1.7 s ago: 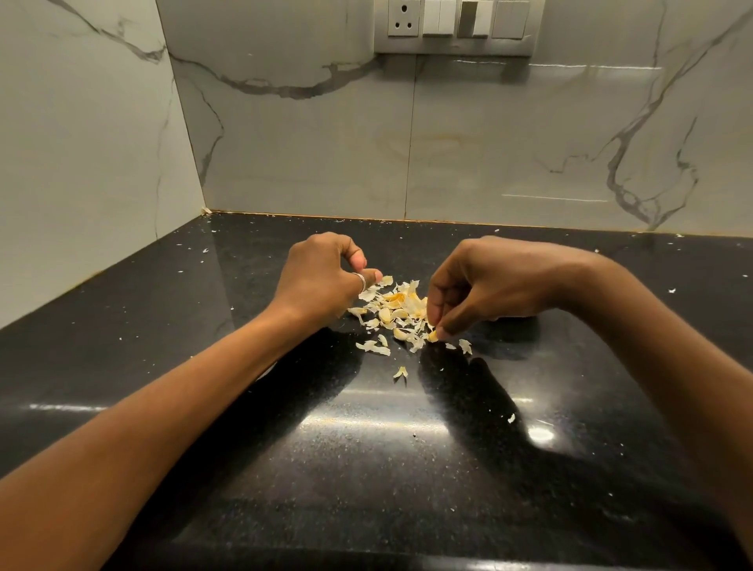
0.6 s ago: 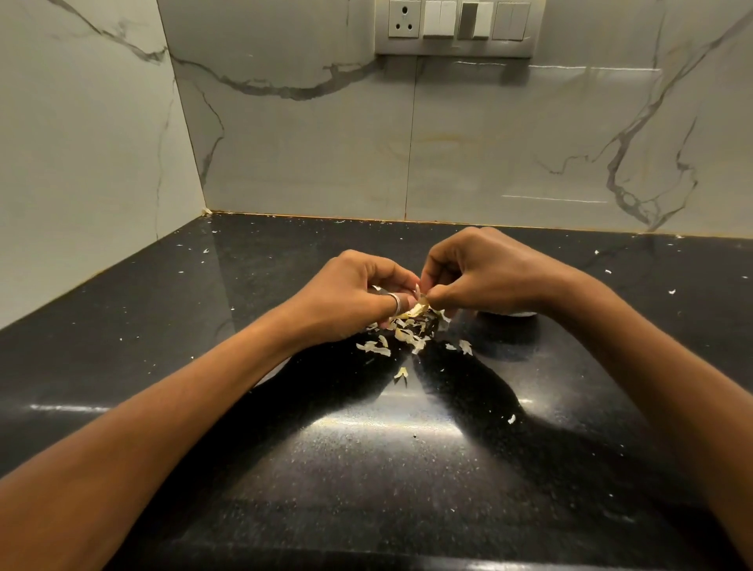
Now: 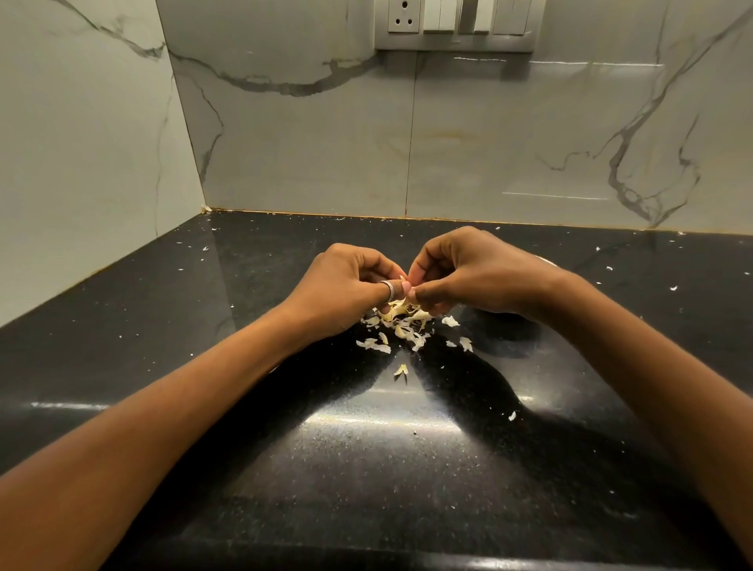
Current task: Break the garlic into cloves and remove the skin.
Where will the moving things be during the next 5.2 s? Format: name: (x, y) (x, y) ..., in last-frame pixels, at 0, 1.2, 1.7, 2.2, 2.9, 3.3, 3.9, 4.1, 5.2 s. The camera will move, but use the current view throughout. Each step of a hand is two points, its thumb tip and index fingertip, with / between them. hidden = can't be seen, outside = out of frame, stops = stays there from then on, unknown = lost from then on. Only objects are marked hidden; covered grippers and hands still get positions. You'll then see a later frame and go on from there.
small yellowish garlic clove: (408, 286) hidden (406, 278) (396, 271) (405, 260) (396, 259) (398, 274) stops
left hand: (407, 287)/(404, 284) (393, 281)/(394, 267) (412, 286)/(405, 279) (399, 273)/(392, 265) (400, 260)/(401, 248) (401, 271)/(399, 262) (393, 283)/(394, 278) (396, 282)/(399, 278) (387, 277)/(403, 278)
right hand: (410, 295)/(410, 289) (405, 311)/(407, 309) (408, 285)/(406, 278) (399, 280)/(398, 269) (409, 261)/(405, 265) (408, 254)/(398, 261) (406, 270)/(393, 276) (407, 268)/(394, 276) (396, 269)/(401, 280)

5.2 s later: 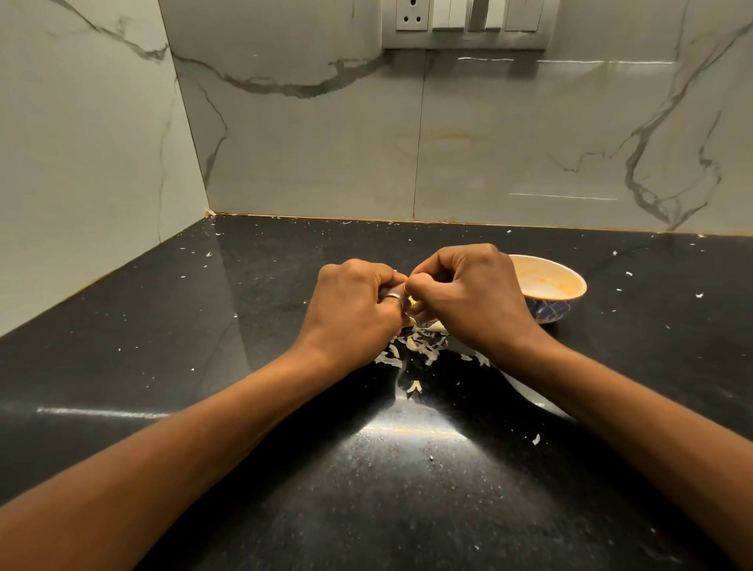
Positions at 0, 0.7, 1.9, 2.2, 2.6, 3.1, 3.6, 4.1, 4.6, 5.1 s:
small yellowish garlic clove: (406, 286) (408, 275) (402, 254) (405, 259) (400, 249) (408, 256) (400, 270) (396, 273) (396, 272) (403, 270)
left hand: (398, 285)/(414, 287) (399, 279)/(404, 277) (394, 258)/(399, 263) (397, 262)/(402, 267) (394, 256)/(403, 265) (400, 263)/(408, 273) (389, 270)/(401, 277) (389, 270)/(397, 281) (389, 265)/(396, 280) (384, 254)/(390, 274)
right hand: (407, 278)/(412, 289) (419, 278)/(409, 283) (423, 275)/(418, 272) (418, 259)/(411, 268) (415, 278)/(417, 278) (412, 263)/(408, 262) (409, 274)/(401, 275) (411, 276)/(399, 278) (407, 275)/(394, 274) (416, 269)/(408, 273)

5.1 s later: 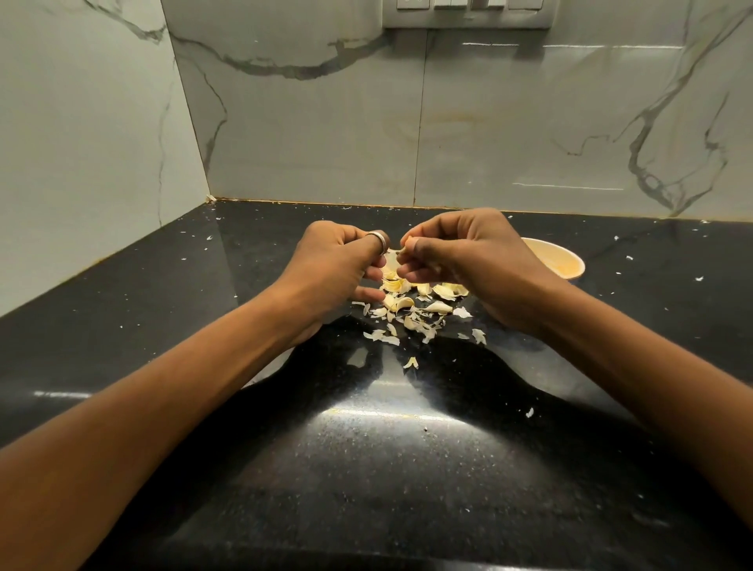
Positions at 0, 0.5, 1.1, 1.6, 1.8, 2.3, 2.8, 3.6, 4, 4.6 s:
small yellowish garlic clove: (401, 250) (412, 240) (400, 248) (395, 251) (396, 245) (408, 243) (405, 245) (400, 255) (401, 252) (423, 225)
left hand: (382, 234)/(388, 254) (389, 249)/(398, 244) (406, 245)/(400, 255) (388, 246)/(396, 259) (386, 241)/(395, 252) (384, 245)/(396, 237) (394, 245)/(400, 246) (393, 249)/(403, 258) (393, 246)/(402, 264) (386, 239)/(398, 254)
right hand: (414, 248)/(406, 252) (424, 241)/(411, 243) (406, 252)/(401, 254) (408, 254)/(397, 248) (410, 248)/(398, 241) (421, 242)/(408, 238) (411, 258)/(409, 246) (407, 257)/(403, 252) (405, 259)/(403, 251) (424, 241)/(422, 226)

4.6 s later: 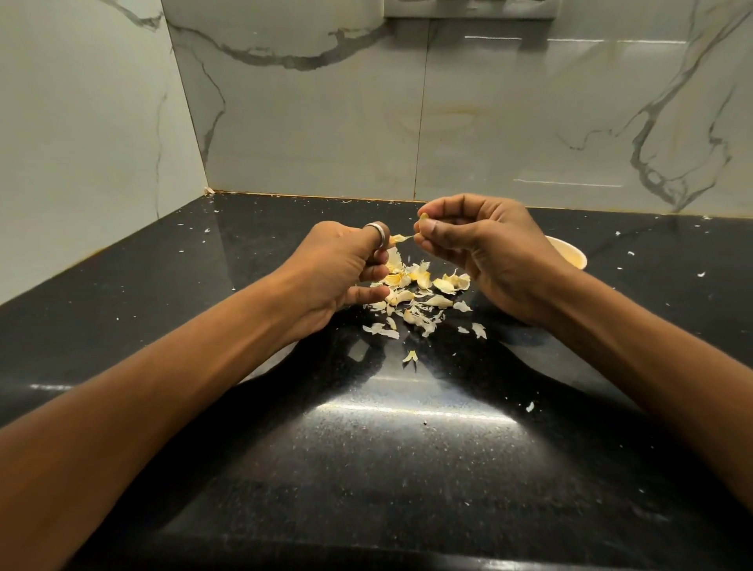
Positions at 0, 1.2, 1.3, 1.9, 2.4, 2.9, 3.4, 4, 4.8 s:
small yellowish garlic clove: (424, 218) (404, 248) (404, 248) (401, 252) (400, 248) (409, 233) (420, 228) (415, 233) (402, 241)
left hand: (386, 231)/(398, 247) (402, 242)/(402, 246) (404, 244)/(402, 246) (398, 249)/(398, 253) (390, 243)/(396, 253) (386, 236)/(392, 251) (385, 236)/(387, 253) (390, 240)/(403, 242) (392, 240)/(400, 250)
right hand: (425, 234)/(423, 219) (410, 258)/(406, 251) (410, 257)/(406, 251) (406, 263)/(401, 258) (406, 258)/(403, 241) (415, 235)/(413, 220) (428, 234)/(428, 230) (421, 239)/(420, 233) (409, 249)/(403, 239)

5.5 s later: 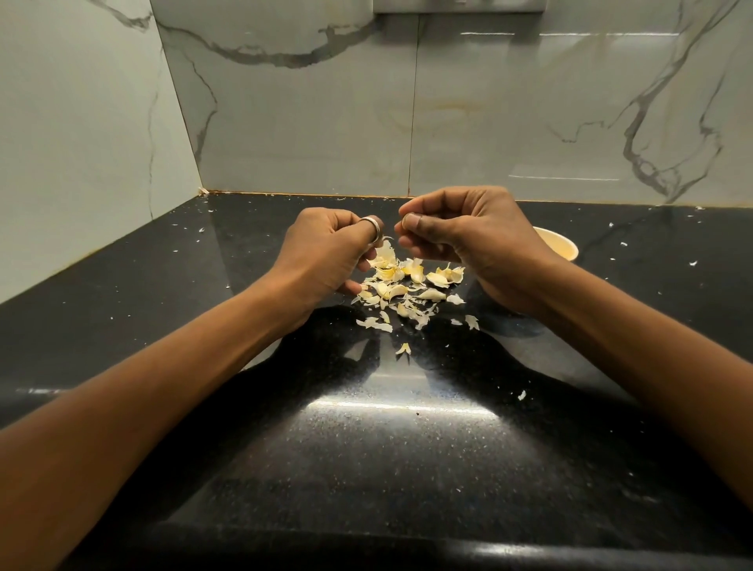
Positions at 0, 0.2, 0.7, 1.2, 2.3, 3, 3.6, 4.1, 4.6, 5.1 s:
small yellowish garlic clove: (401, 225) (399, 228) (397, 233) (394, 232) (388, 238) hidden hidden hidden hidden hidden
left hand: (373, 222)/(381, 243) (382, 235)/(385, 235) (394, 234)/(397, 236) (394, 236)/(393, 238) (379, 227)/(381, 236) (384, 244)/(384, 239) (363, 261)/(376, 265) (368, 261)/(382, 267) (361, 259)/(380, 266) (353, 250)/(373, 259)
right hand: (415, 225)/(406, 219) (413, 225)/(405, 221) (406, 229)/(402, 231) (402, 235)/(397, 236) (401, 249)/(389, 243) (417, 227)/(415, 226) (425, 215)/(431, 216) (429, 216)/(433, 219) (474, 185)/(472, 183) (508, 219)/(502, 226)

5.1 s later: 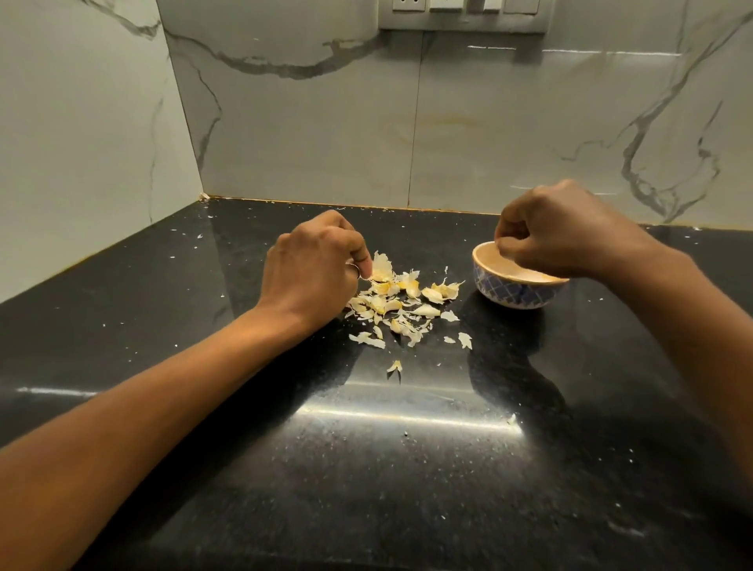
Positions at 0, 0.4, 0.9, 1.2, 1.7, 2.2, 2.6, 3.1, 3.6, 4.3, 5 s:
pale garlic clove: (426, 311) (426, 311) (416, 311) (410, 304) (413, 265) (405, 250) (403, 240) (400, 257) (395, 264) (395, 267) (388, 262)
left hand: (348, 263)/(368, 273) (344, 258)/(358, 265) (349, 260)/(367, 266) (356, 269)/(370, 272) (408, 285)/(408, 259) (405, 267)/(404, 257) (400, 267)/(390, 263) (398, 252)/(400, 256) (389, 258)/(395, 271) (382, 261)/(389, 268) (381, 258)/(389, 271)
right hand: (504, 238)/(497, 245) (416, 284)/(398, 286) (428, 300)/(406, 305) (422, 298)/(403, 299) (413, 264)/(413, 266) (411, 249)/(408, 248) (404, 253)/(404, 249) (401, 266)/(403, 261) (391, 267)/(393, 268) (396, 275)/(396, 267) (393, 269)/(393, 264)

